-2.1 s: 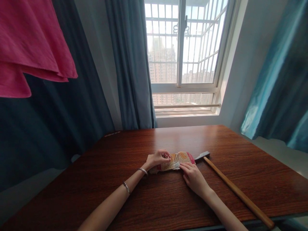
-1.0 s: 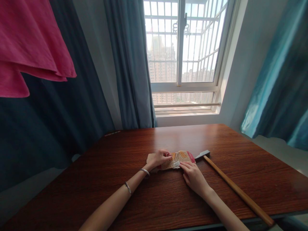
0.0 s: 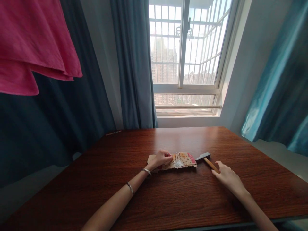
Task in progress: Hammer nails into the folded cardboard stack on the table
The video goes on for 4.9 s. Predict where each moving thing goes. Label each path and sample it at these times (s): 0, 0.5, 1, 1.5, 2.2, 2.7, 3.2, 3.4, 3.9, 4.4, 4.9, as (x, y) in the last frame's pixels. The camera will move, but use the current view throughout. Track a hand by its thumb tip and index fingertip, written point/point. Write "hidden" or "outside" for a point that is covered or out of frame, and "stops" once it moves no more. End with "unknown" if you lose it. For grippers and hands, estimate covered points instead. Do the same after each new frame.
wooden-handled hammer: (216, 169) (213, 159) (189, 156) (184, 158) (184, 159) (184, 159) (183, 159) (183, 159) (183, 159) (192, 154) (208, 155)
left hand: (172, 157)/(171, 159) (172, 157)/(172, 159) (172, 157)/(171, 159) (172, 157)/(172, 159) (172, 157)/(171, 159) (173, 157)/(171, 159) (172, 157)/(171, 159) (173, 157)/(171, 159) (172, 157)/(170, 159) (172, 157)/(172, 156) (163, 149)/(165, 147)
right hand: (215, 170)/(216, 165) (213, 161)/(210, 158) (187, 155)/(183, 152) (182, 158)/(176, 153) (182, 157)/(177, 155) (182, 157)/(177, 155) (181, 157)/(177, 157) (182, 158)/(177, 158) (182, 158)/(177, 158) (191, 154)/(188, 147) (209, 158)/(206, 150)

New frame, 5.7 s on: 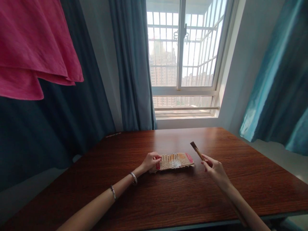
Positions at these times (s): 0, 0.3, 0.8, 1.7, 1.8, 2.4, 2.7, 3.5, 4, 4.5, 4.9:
wooden-handled hammer: (203, 159) (186, 155) (170, 154) (168, 157) (168, 159) (168, 158) (168, 157) (178, 154) (207, 158) (209, 160) (208, 161)
left hand: (161, 159)/(162, 159) (161, 158)/(162, 159) (161, 159)/(162, 160) (161, 159)/(161, 161) (161, 160)/(162, 161) (161, 160)/(162, 162) (161, 160)/(162, 162) (161, 160)/(162, 162) (162, 161)/(163, 161) (166, 162)/(166, 156) (169, 160)/(168, 159)
right hand: (203, 161)/(201, 155) (186, 156)/(183, 151) (168, 153)/(164, 152) (167, 158)/(162, 159) (166, 158)/(163, 159) (167, 158)/(163, 157) (167, 158)/(163, 158) (178, 155)/(176, 148) (208, 161)/(204, 155) (212, 165)/(208, 156) (211, 165)/(207, 158)

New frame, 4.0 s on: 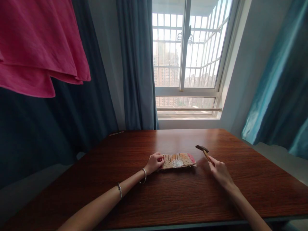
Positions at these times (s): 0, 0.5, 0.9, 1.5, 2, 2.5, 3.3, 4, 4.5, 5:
folded cardboard stack with nails: (173, 162) (173, 162) (173, 162) (173, 162) (173, 162) (173, 162) (174, 165) (172, 155) (172, 151) (172, 152)
left hand: (165, 160)/(165, 160) (169, 161)/(168, 156) (171, 159)/(171, 158) (171, 159)/(171, 158) (171, 158)/(170, 159) (169, 159)/(170, 155) (164, 170)/(163, 156) unknown
right hand: (211, 162)/(207, 156) (214, 166)/(210, 157) (213, 166)/(209, 159) (213, 167)/(209, 158) (213, 167)/(208, 157) (213, 168)/(209, 158) (214, 170)/(207, 159) (213, 169)/(206, 158) (213, 170)/(206, 159) (211, 169)/(205, 159)

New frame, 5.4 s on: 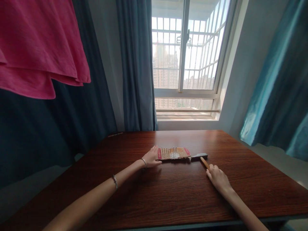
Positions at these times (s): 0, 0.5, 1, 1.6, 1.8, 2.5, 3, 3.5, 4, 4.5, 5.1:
wooden-handled hammer: (207, 166) (201, 162) (154, 166) (109, 177) (110, 176) (112, 180) (114, 183) (114, 185) stops
left hand: (161, 162)/(160, 147) (170, 167)/(174, 164) (158, 187)/(156, 183) (111, 180)/(108, 187) (110, 180)/(107, 186) (113, 183)/(110, 188) (135, 167)/(130, 167) unknown
right hand: (209, 170)/(211, 172) (194, 158)/(197, 160) (152, 166)/(155, 161) (184, 166)/(182, 163) (190, 165)/(188, 161) (195, 155)/(195, 153) (186, 151)/(189, 148) (184, 156)/(184, 146) (181, 156)/(181, 153) (181, 157)/(182, 156) (181, 156)/(183, 156)

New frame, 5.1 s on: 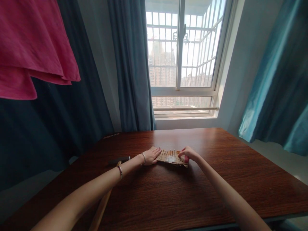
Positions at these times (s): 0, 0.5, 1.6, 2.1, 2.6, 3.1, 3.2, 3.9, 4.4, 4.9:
folded cardboard stack with nails: (168, 157) (169, 158) (227, 155) (226, 155) (226, 154) (227, 156) (227, 156) (225, 155) stops
right hand: (180, 156)/(182, 156) (180, 158)/(180, 156) (235, 159)/(237, 155) (234, 158)/(235, 157) (236, 158)/(241, 157) (189, 170)/(188, 162) (184, 173)/(183, 165) (235, 156)/(239, 154) (227, 156)/(231, 156) (225, 155)/(228, 155)

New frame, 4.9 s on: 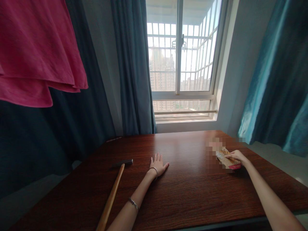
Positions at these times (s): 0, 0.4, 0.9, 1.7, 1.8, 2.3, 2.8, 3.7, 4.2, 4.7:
folded cardboard stack with nails: (224, 156) (218, 153) (175, 152) (146, 155) (145, 155) (145, 155) (144, 154) (146, 153) stops
left hand: (168, 163)/(162, 155) (168, 163)/(162, 155) (140, 164)/(140, 158) (130, 165)/(128, 165) (132, 160)/(131, 158) (140, 153)/(141, 152) (133, 146)/(133, 148) (131, 156)/(127, 159) (130, 151)/(129, 153) (145, 150)/(146, 150)
right hand: (225, 156)/(228, 156) (221, 155)/(221, 155) (178, 152)/(178, 151) (154, 157)/(153, 157) (153, 157)/(152, 156) (152, 154)/(154, 151) (151, 158)/(154, 157) (154, 157)/(155, 153) stops

